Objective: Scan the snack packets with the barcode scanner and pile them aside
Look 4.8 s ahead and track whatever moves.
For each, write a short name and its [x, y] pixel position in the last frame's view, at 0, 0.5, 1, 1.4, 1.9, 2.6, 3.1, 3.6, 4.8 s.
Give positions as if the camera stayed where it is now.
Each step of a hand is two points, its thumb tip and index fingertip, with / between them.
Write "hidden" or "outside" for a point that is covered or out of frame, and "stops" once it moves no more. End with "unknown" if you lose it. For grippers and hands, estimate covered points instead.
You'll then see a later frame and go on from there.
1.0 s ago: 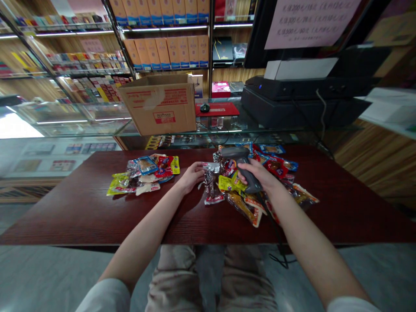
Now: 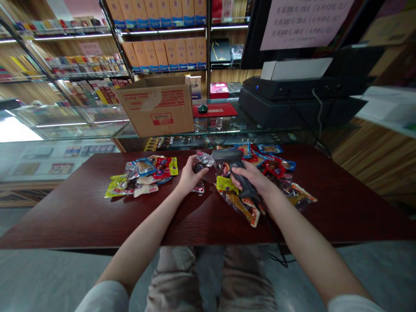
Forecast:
dark gray barcode scanner: [237, 168] [236, 168] [253, 163] [258, 159] [252, 163] [246, 162] stops
silver foil snack packet: [201, 169] [202, 168] [158, 164] [157, 176] stops
silver foil packet with dark snack: [220, 161] [220, 161] [220, 161] [220, 161] [220, 161] [197, 161] [199, 166] [203, 169] [190, 153]
left hand: [207, 169]/[200, 158] [209, 169]/[202, 158] [162, 161]/[154, 148] [203, 165]/[200, 158] [214, 172]/[215, 170] [197, 173]/[194, 162] [197, 162]/[205, 156] [203, 168]/[208, 159] [189, 163]/[192, 148]
right hand: [231, 168]/[228, 170] [230, 170]/[228, 171] [248, 156]/[246, 156] [251, 154]/[250, 155] [244, 158]/[245, 158] [240, 160]/[239, 161] [240, 163]/[238, 163] [238, 165]/[233, 167] [237, 164]/[234, 165]

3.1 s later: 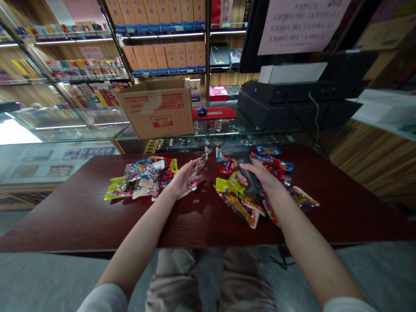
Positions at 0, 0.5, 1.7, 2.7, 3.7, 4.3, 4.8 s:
dark gray barcode scanner: [243, 165] [242, 166] [243, 166] [259, 161] [237, 168] [236, 169] [247, 165]
silver foil packet with dark snack: [199, 167] [202, 171] [190, 155] [151, 163] [151, 163] [151, 163] hidden
yellow snack packet: [226, 185] [226, 185] [226, 185] [226, 185] [193, 159] [198, 160] [165, 160]
left hand: [197, 163]/[205, 158] [203, 170]/[208, 161] [188, 165]/[192, 150] [212, 175]/[211, 172] [191, 160]/[189, 158] [195, 161]/[193, 159] [168, 159]/[164, 150]
right hand: [239, 165]/[237, 164] [237, 167]/[233, 168] [236, 166]/[233, 167] [252, 155]/[251, 156] [232, 169]/[232, 169] [230, 172]/[230, 172] [241, 163]/[240, 163]

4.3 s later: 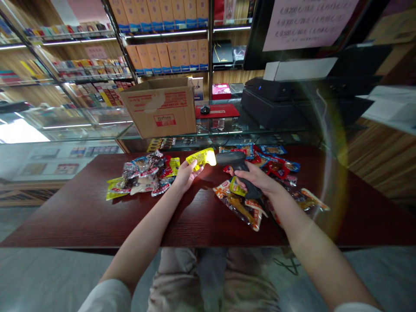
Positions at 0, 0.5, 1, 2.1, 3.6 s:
dark gray barcode scanner: [239, 168] [251, 165] [266, 162] [250, 167] [236, 173]
yellow snack packet: [201, 159] [167, 159] [158, 168] stops
long orange-edged clear snack packet: [240, 209] [240, 209] [240, 209] [209, 170] [190, 186]
left hand: [198, 160]/[196, 158] [171, 158]/[167, 149] [189, 169]/[186, 166] [196, 158]/[193, 158] [195, 155]/[201, 161]
right hand: [233, 172]/[233, 172] [244, 162]/[243, 163] [257, 154]/[257, 157] [243, 164]/[244, 164] [233, 177]/[229, 176]

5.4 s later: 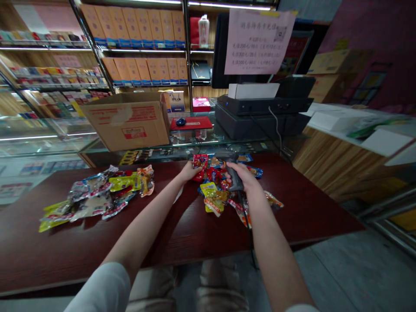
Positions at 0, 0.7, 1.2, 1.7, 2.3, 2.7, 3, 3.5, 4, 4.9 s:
dark gray barcode scanner: [233, 172] [206, 179] [205, 178] [206, 176] [238, 167] [237, 169] [235, 168] [221, 172] [206, 178] [205, 179]
red snack packet: [199, 166] [173, 174] [174, 178] [177, 179] [143, 173] [140, 178] stops
blue-edged snack packet: hidden hidden [202, 163] [202, 163] [202, 163] [202, 163] [202, 163] [178, 170] [170, 169] [170, 169]
left hand: [205, 168]/[201, 166] [165, 168]/[180, 168] [166, 168]/[182, 173] [172, 170]/[186, 178] [150, 176]/[141, 170] [198, 174]/[199, 162] [201, 173]/[201, 164] [181, 179]/[171, 160] [176, 178]/[164, 165] [175, 179]/[168, 162]
right hand: [225, 163]/[224, 167] [200, 178]/[199, 182] [200, 178]/[200, 180] [201, 176]/[202, 177] [231, 161]/[233, 161] [230, 161]/[231, 163] [229, 162]/[228, 165] [213, 169]/[214, 172] [201, 179]/[200, 181] [201, 182]/[200, 183]

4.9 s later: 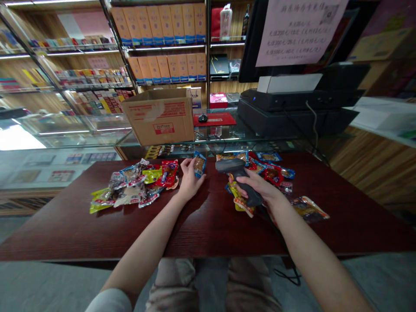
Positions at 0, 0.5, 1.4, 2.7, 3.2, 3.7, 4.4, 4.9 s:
dark gray barcode scanner: [239, 177] [269, 165] [266, 168] [249, 171] [255, 172] [267, 167] [267, 167] [247, 173]
blue-edged snack packet: [198, 165] [170, 164] [179, 169] stops
clear packet with brown snack: [224, 158] [224, 158] [228, 160] [213, 171] [162, 168] stops
blue-edged snack packet: [244, 157] [244, 157] [244, 157] [244, 157] [244, 157] [244, 157] [225, 153] [204, 164]
left hand: [203, 175]/[197, 158] [173, 170]/[167, 168] [220, 160]/[217, 164] [210, 171]/[209, 172] [170, 165]/[163, 165] [213, 165]/[210, 163] [227, 163]/[222, 157] [207, 172]/[199, 154]
right hand: [236, 179]/[232, 180] [263, 157]/[259, 159] [260, 158]/[254, 162] [243, 167]/[241, 170] [247, 164]/[246, 167] [261, 158]/[258, 162] [261, 158]/[257, 162] [240, 171]/[237, 175]

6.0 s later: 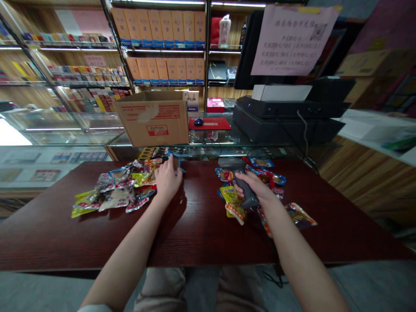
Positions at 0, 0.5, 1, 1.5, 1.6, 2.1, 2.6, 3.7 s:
dark gray barcode scanner: [240, 179] [269, 168] [309, 208] [271, 186] [268, 182] [259, 178] [236, 178] [243, 176]
blue-edged snack packet: [174, 163] [155, 171] stops
orange-and-white clear snack packet: [236, 210] [236, 210] [244, 201] [230, 187] [230, 178] [198, 156] [195, 165] [203, 168]
left hand: [178, 169]/[172, 155] [184, 171]/[185, 165] [249, 218]/[245, 184] [228, 194]/[226, 187] [226, 188]/[220, 184] [198, 163]/[197, 163] [193, 172]/[191, 173] [193, 170]/[193, 174]
right hand: [234, 174]/[233, 177] [264, 161]/[260, 163] [303, 199]/[296, 198] [266, 177]/[262, 177] [266, 176]/[262, 175] [250, 170]/[248, 169] [231, 172]/[225, 179] [240, 169]/[234, 175]

